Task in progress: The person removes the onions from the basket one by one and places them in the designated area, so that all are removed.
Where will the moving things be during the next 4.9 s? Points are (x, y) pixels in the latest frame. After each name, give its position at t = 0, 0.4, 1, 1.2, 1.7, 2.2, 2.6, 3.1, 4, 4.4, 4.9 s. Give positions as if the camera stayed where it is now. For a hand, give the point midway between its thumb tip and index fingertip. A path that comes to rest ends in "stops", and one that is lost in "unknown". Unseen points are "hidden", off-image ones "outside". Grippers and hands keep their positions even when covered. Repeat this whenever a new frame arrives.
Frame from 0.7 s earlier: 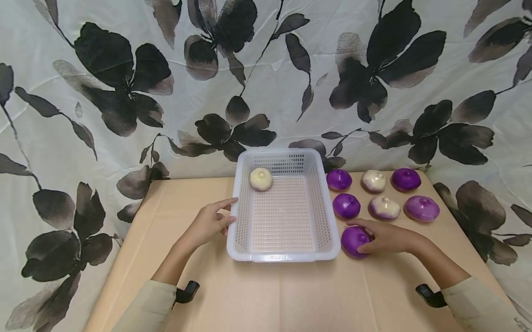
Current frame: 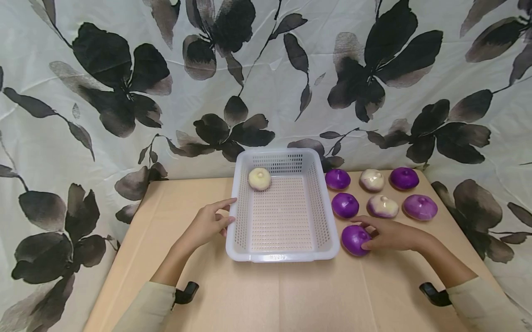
pale yellow peeled onion: (259, 179) (259, 179) (259, 179) (259, 179) (259, 179) (259, 179) (258, 180) (258, 180) (263, 177) (266, 168) (279, 161)
right hand: (355, 235) (357, 218) (306, 182) (294, 179) (271, 171) (260, 173) (257, 177) (254, 177) (259, 176) (261, 169) (274, 160)

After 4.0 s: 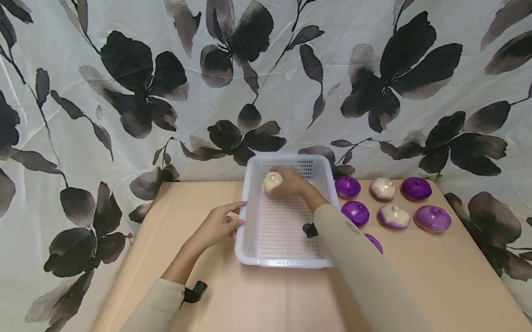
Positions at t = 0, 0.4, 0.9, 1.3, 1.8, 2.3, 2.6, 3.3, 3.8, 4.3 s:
pale yellow peeled onion: (274, 183) (277, 174) (291, 168) (321, 172) (367, 196) (396, 226) (407, 242) (403, 254) stops
right hand: (269, 181) (272, 174) (286, 166) (314, 169) (363, 193) (391, 224) (401, 238) (398, 252) stops

